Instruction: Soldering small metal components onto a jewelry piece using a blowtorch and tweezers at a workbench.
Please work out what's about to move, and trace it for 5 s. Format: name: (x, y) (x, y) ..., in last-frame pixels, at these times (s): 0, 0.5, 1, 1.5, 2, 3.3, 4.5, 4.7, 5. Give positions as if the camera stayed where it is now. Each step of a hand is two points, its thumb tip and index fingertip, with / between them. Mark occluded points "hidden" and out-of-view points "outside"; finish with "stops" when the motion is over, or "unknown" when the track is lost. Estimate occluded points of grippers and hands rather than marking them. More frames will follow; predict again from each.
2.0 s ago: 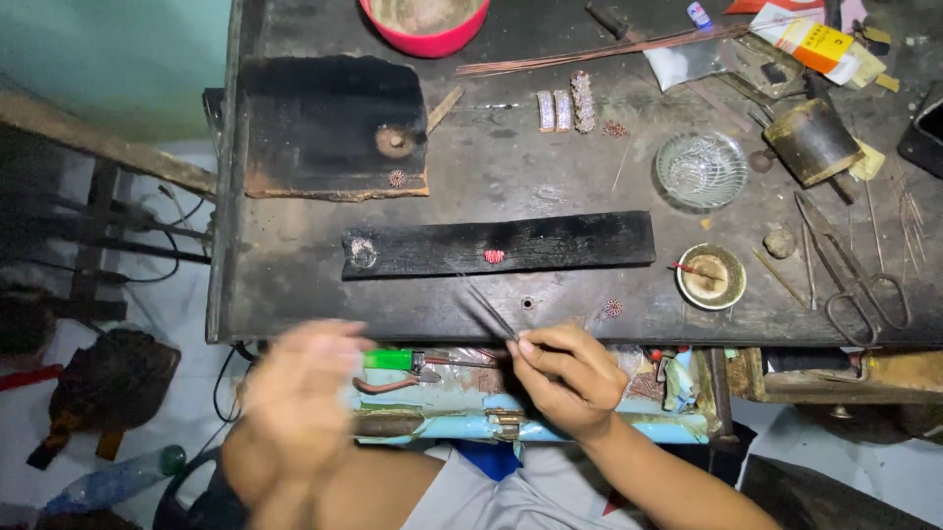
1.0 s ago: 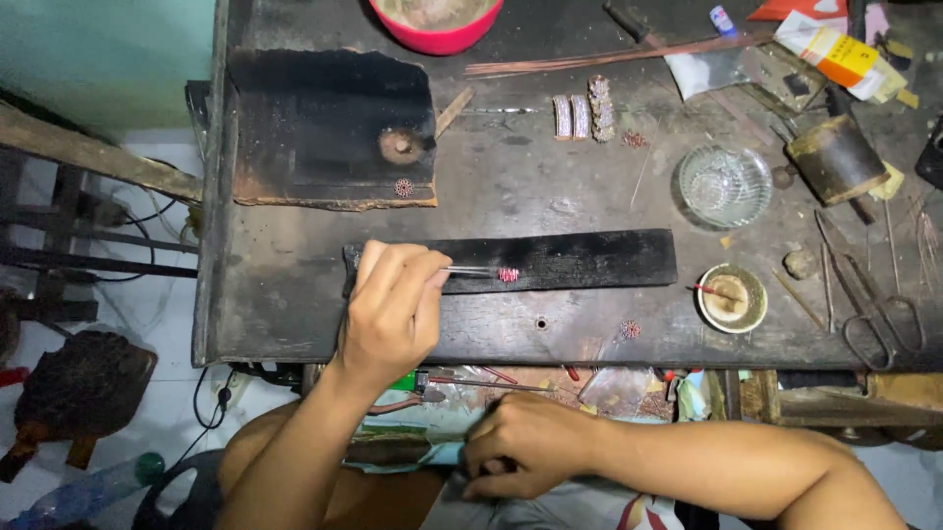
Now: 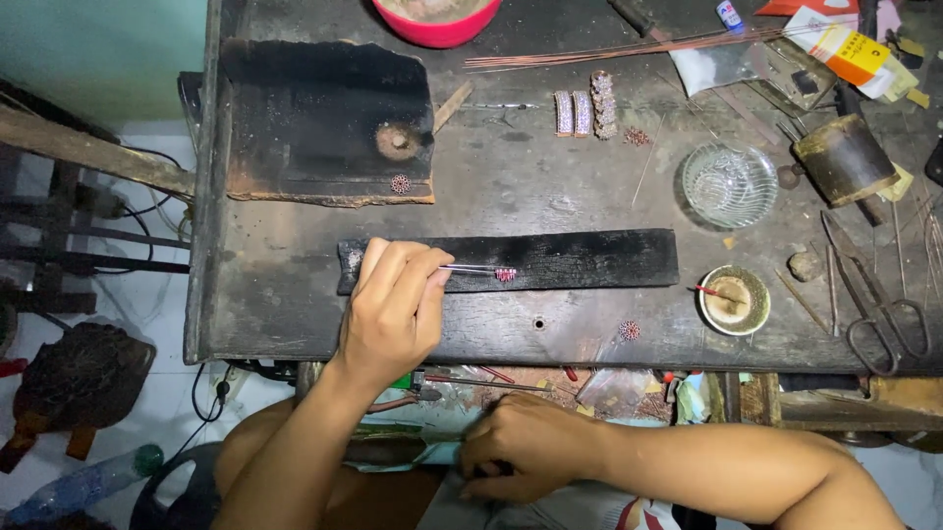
metal tweezers: (463, 269) (462, 268) (459, 266) (458, 264) (458, 263) (449, 266) (455, 275) (457, 277) (478, 317)
ribbed glass bowl: (728, 185) (728, 185) (728, 185) (728, 185) (728, 185) (728, 185) (559, 334) (555, 337) (547, 334)
left hand: (436, 269)/(447, 264) (436, 268)/(446, 265) (427, 266)/(444, 264) (424, 265)/(442, 266) (427, 265)/(442, 261) (428, 273)/(433, 268) (435, 282)/(436, 281) (435, 283)/(437, 279) (464, 311)/(465, 314)
right hand: (462, 494)/(475, 481) (464, 491)/(467, 480) (467, 492)/(472, 481) (468, 487)/(479, 480) (464, 487)/(487, 478) (699, 218)/(753, 129) (544, 391)/(579, 285) (537, 395)/(576, 292) (529, 388)/(577, 297)

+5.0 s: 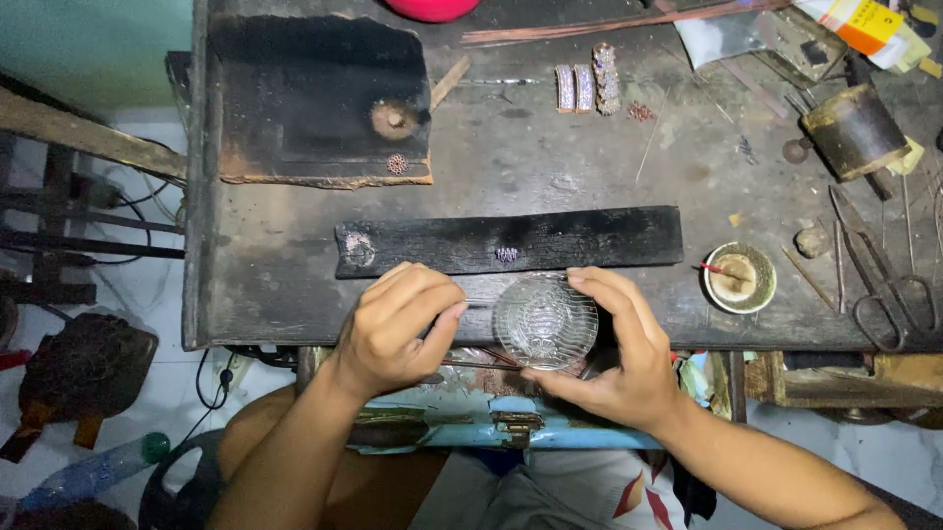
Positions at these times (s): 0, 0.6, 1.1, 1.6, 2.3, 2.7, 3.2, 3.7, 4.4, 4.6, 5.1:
metal tweezers: (474, 305) (492, 315) (493, 315) (491, 316) (462, 265) stops
ribbed glass bowl: (545, 321) (546, 320) (545, 320) (545, 321) (707, 235) (750, 175) stops
left hand: (460, 299)/(461, 302) (470, 311)/(475, 316) (473, 311)/(477, 316) (470, 309)/(477, 315) (431, 265)/(440, 266) (434, 267)/(447, 272) stops
right hand: (528, 376)/(575, 283) (525, 372)/(577, 287) (525, 370)/(575, 289) (524, 372)/(574, 289) (674, 273)/(791, 192) (715, 198)/(805, 151) (609, 299)/(625, 266) (451, 391)/(459, 307) (448, 396)/(451, 306) stops

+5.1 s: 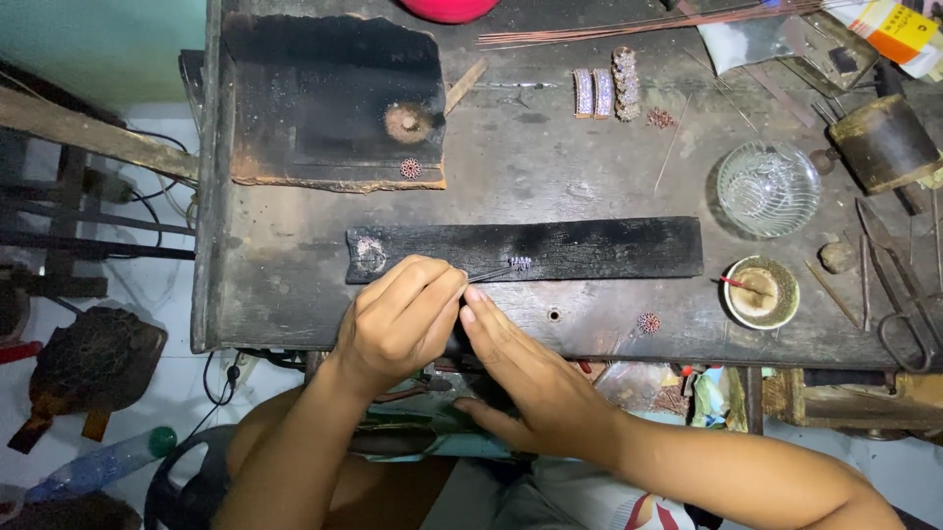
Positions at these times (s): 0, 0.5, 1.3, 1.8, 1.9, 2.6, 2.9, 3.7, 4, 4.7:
metal tweezers: (480, 277) (480, 277) (480, 276) (490, 321) (488, 323) (471, 315) stops
blowtorch with hose: hidden hidden hidden hidden hidden hidden (150, 314) (544, 401) (586, 418) (573, 416)
green lighter: (409, 373) (409, 373) (409, 373) (409, 373) (409, 373) (409, 373) (409, 373) (410, 366) (442, 363) (543, 354)
left hand: (450, 281)/(463, 280) (451, 284)/(461, 280) (451, 282)/(460, 280) (462, 318)/(461, 327) (460, 322)/(461, 327) (141, 206)/(168, 190) (122, 287)/(120, 269) (414, 386)/(410, 362) (402, 369)/(411, 357) (544, 343)/(557, 394)
right hand: (460, 405)/(465, 316) (460, 403)/(465, 314) (460, 406)/(465, 316) (465, 402)/(466, 369) (463, 410)/(468, 391) outside/(510, 528) outside (535, 504)/(515, 471) (568, 516)/(584, 451) (541, 525)/(575, 455)

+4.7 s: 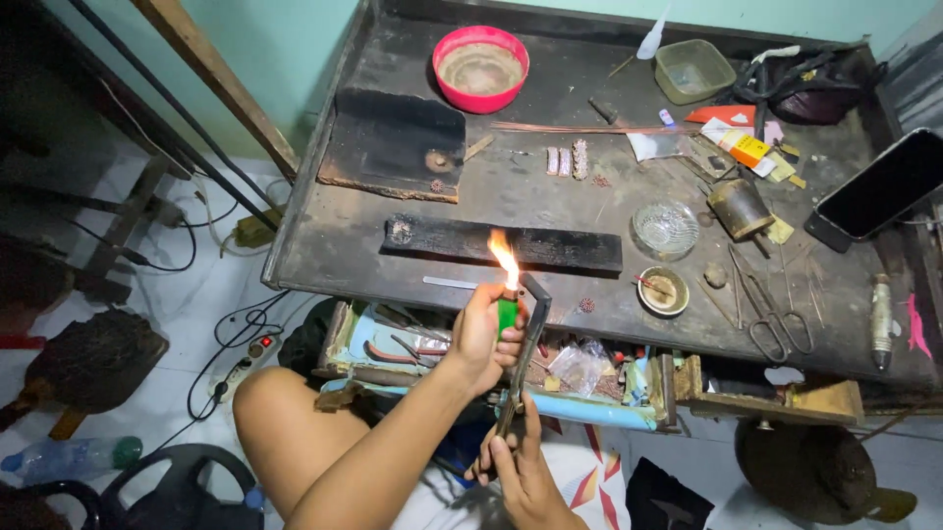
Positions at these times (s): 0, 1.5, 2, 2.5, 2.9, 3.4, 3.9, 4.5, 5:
metal tweezers: (458, 283) (458, 283) (516, 267) (578, 250) (552, 255) (540, 250) (540, 262) stops
blowtorch with hose: (525, 361) (453, 318) (455, 322) (468, 320) (463, 319) (468, 317) stops
green lighter: (507, 312) (420, 339) stops
left hand: (507, 287)/(512, 322) (443, 387)/(441, 369) (442, 387)/(440, 367) (452, 383)/(448, 369) (450, 379)/(444, 365) stops
right hand: (493, 448)/(523, 391) (437, 309)/(447, 270) (463, 325)/(460, 321) (581, 270)/(582, 267) (562, 270)/(563, 267) (561, 260)/(561, 254) stops

